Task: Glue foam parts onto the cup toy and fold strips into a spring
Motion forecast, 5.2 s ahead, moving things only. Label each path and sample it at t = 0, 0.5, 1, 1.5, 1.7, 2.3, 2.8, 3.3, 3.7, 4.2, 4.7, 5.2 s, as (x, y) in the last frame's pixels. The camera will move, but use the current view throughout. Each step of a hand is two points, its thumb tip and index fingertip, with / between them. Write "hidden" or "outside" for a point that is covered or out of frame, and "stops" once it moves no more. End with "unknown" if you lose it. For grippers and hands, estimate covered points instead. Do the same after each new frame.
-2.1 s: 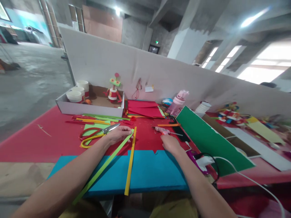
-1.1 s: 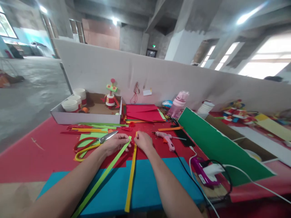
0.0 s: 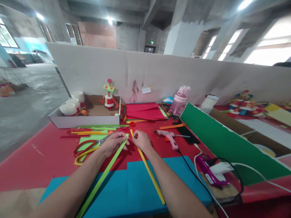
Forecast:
light green paper strip: (107, 170) (107, 170) (106, 171) (104, 173) (103, 175) (104, 176) (105, 176) (105, 176) (114, 174) (106, 170) (124, 161) (152, 164)
yellow paper strip: (146, 165) (144, 163) (138, 166) (137, 164) (136, 164) (133, 162) (131, 161) (131, 160) (132, 160) (139, 150) (130, 125) (133, 121)
left hand: (127, 137)/(126, 138) (124, 132)/(121, 134) (125, 133)/(123, 135) (126, 134)/(123, 136) (127, 134)/(124, 137) (127, 136)/(126, 137) (127, 136)/(126, 137) (128, 137)/(126, 137) (129, 136)/(126, 138) (121, 131)/(119, 133) (113, 124)/(111, 128) (124, 132)/(124, 134)
right hand: (133, 138)/(134, 137) (128, 134)/(132, 132) (132, 128)/(127, 134) (128, 133)/(131, 137) (127, 134)/(130, 139) (126, 134)/(130, 138) (126, 134)/(130, 139) (127, 134)/(130, 139) (127, 135)/(130, 139) (136, 127)/(133, 134) (131, 133)/(124, 136) (128, 130)/(127, 134)

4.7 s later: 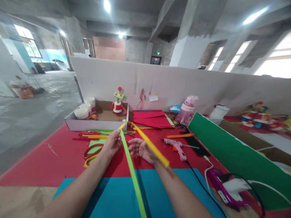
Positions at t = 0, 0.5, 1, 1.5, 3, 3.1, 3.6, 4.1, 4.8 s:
light green paper strip: (131, 168) (160, 173) (159, 177) (159, 141) (158, 127) (143, 127) (97, 144) (98, 140) (102, 137)
yellow paper strip: (140, 132) (141, 128) (145, 130) (134, 125) (134, 129) (134, 128) (135, 129) (137, 129) (139, 129)
left hand: (122, 130)/(120, 134) (133, 138)/(132, 140) (135, 140)/(133, 142) (128, 137)/(128, 137) (136, 142)/(131, 144) (136, 142)/(132, 144) (137, 144)/(134, 145) (135, 141)/(135, 144) (135, 141)/(134, 145)
right hand: (141, 140)/(132, 142) (137, 137)/(135, 140) (136, 140)/(138, 143) (134, 142)/(134, 140) (134, 140)/(134, 144) (135, 140)/(134, 143) (135, 140)/(134, 142) (136, 138)/(135, 142) (135, 141)/(136, 142)

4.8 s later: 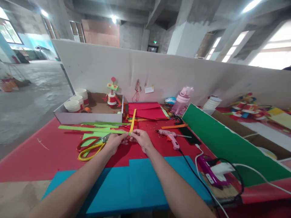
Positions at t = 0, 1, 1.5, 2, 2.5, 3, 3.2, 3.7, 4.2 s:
light green paper strip: (95, 130) (111, 119) (105, 119) (108, 119) (107, 119) (99, 118) (105, 118) (109, 118) (113, 115)
yellow paper strip: (133, 121) (137, 121) (134, 120) (135, 121) (132, 126) (128, 118) (132, 120) (136, 120) (141, 121)
short orange strip: (174, 127) (174, 127) (169, 127) (154, 108) (126, 120) stops
left hand: (130, 132)/(129, 137) (131, 133)/(128, 136) (128, 131)/(124, 135) (129, 132)/(126, 135) (129, 133)/(125, 135) (124, 126)/(122, 131) (128, 130)/(125, 134) (131, 133)/(127, 136) (131, 132)/(127, 136)
right hand: (129, 132)/(130, 134) (129, 133)/(130, 135) (171, 124)/(169, 124) (162, 112)/(157, 110) (134, 114)/(129, 111) (139, 123)/(135, 129) (136, 124)/(130, 131) (129, 132)/(130, 134) (129, 132)/(130, 133)

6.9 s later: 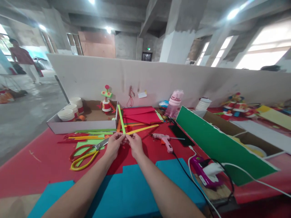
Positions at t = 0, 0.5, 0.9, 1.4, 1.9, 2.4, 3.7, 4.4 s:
light green paper strip: (121, 119) (121, 122) (120, 123) (121, 124) (123, 124) (122, 123) (133, 129) (138, 129)
yellow paper strip: (142, 129) (143, 132) (143, 131) (146, 134) (148, 137) (148, 140) (96, 134) (110, 116)
left hand: (126, 135)/(125, 137) (125, 135)/(123, 138) (125, 135)/(122, 138) (126, 135)/(124, 138) (126, 136)/(124, 138) (126, 136)/(125, 139) (120, 131)/(119, 136) (125, 135)/(122, 139)

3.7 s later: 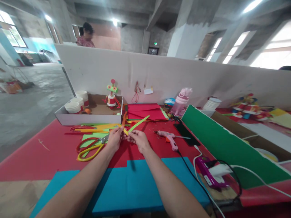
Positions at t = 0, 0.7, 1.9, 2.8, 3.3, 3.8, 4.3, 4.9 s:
light green paper strip: (138, 124) (143, 125) (153, 156) (98, 138) (105, 123) (107, 119) (106, 120) (108, 117)
yellow paper strip: (102, 127) (116, 110) (120, 110) (132, 120) (137, 121) stops
left hand: (126, 126)/(124, 131) (130, 130)/(127, 134) (130, 132)/(128, 135) (131, 132)/(130, 134) (131, 131)/(129, 136) stops

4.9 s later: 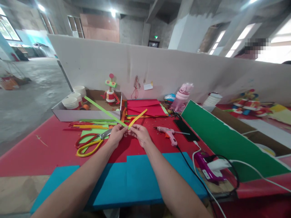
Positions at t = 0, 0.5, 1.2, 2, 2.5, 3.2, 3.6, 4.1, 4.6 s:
light green paper strip: (106, 113) (117, 109) (125, 108) (125, 107) (126, 108) (132, 107) (132, 110) (141, 110) (151, 117)
yellow paper strip: (138, 117) (142, 120) (146, 123) (149, 126) (155, 140) (95, 129) (97, 125) (108, 112) (121, 110)

